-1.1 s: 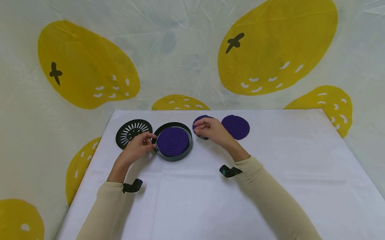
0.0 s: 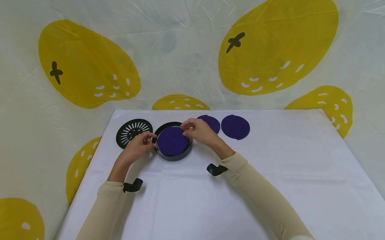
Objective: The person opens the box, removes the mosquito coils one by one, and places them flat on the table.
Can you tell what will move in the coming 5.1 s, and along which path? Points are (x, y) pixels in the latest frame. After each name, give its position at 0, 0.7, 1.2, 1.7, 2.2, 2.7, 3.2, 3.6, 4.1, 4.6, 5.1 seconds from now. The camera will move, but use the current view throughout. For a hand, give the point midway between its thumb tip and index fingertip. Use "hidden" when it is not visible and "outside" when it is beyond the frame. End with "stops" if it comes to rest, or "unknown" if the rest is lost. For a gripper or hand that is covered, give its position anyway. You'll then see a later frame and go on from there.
purple mosquito coil: (173, 141) (173, 142) (171, 143) (171, 142) (169, 142) (169, 141) (172, 139) (180, 136) (193, 134) (205, 133) (214, 133)
right hand: (186, 131) (184, 133) (182, 133) (183, 132) (183, 130) (181, 136) (184, 133) (193, 130) (207, 129) (219, 129) (229, 129)

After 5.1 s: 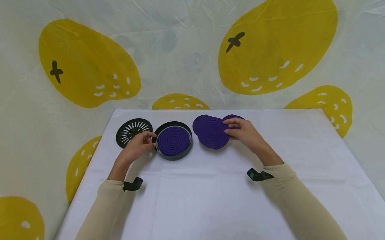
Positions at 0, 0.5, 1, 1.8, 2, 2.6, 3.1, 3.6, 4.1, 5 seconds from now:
purple mosquito coil: (214, 133) (225, 131) (237, 129) (254, 127) (257, 126) (265, 125) stops
right hand: (229, 128) (240, 126) (252, 124) (271, 122) (273, 122) (280, 120) (284, 121) (283, 121) (283, 121) (277, 119)

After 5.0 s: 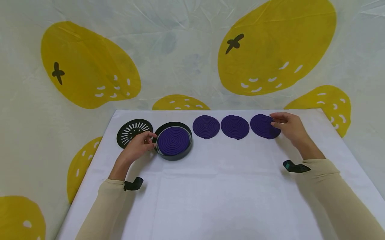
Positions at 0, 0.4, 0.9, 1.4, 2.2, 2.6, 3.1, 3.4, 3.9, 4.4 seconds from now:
right hand: (276, 119) (265, 116) (252, 117) (236, 120) (211, 125) (202, 127) (194, 130) (188, 130) (183, 132) (182, 133)

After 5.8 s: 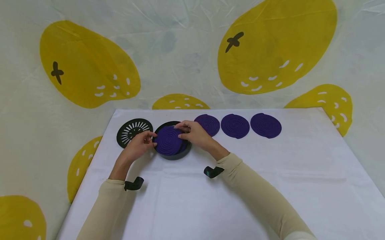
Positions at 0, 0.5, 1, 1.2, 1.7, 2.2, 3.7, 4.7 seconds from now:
purple mosquito coil: (169, 141) (169, 140) (171, 140) (174, 137) (178, 134) (184, 131) (216, 126) (244, 125)
right hand: (180, 132) (180, 135) (183, 134) (186, 132) (190, 131) (197, 127) (230, 122) (259, 121)

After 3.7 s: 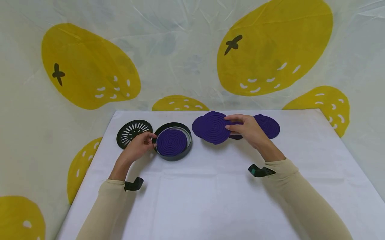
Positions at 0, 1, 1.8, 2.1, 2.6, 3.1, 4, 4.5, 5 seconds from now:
purple mosquito coil: (215, 127) (242, 126) (262, 126) (267, 126) (278, 124) (286, 124) (297, 125) stops
right hand: (229, 123) (258, 122) (278, 122) (284, 122) (294, 121) (304, 120) (315, 120) (319, 124) (320, 125)

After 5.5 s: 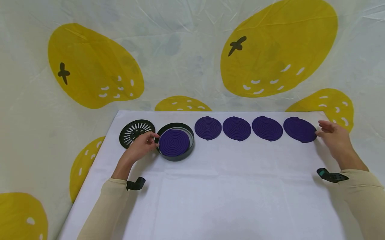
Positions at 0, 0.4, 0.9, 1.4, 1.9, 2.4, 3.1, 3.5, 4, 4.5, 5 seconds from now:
right hand: (324, 126) (316, 124) (303, 122) (290, 123) (274, 124) (259, 124) (239, 125) (227, 125) (215, 127) (205, 128) (196, 129)

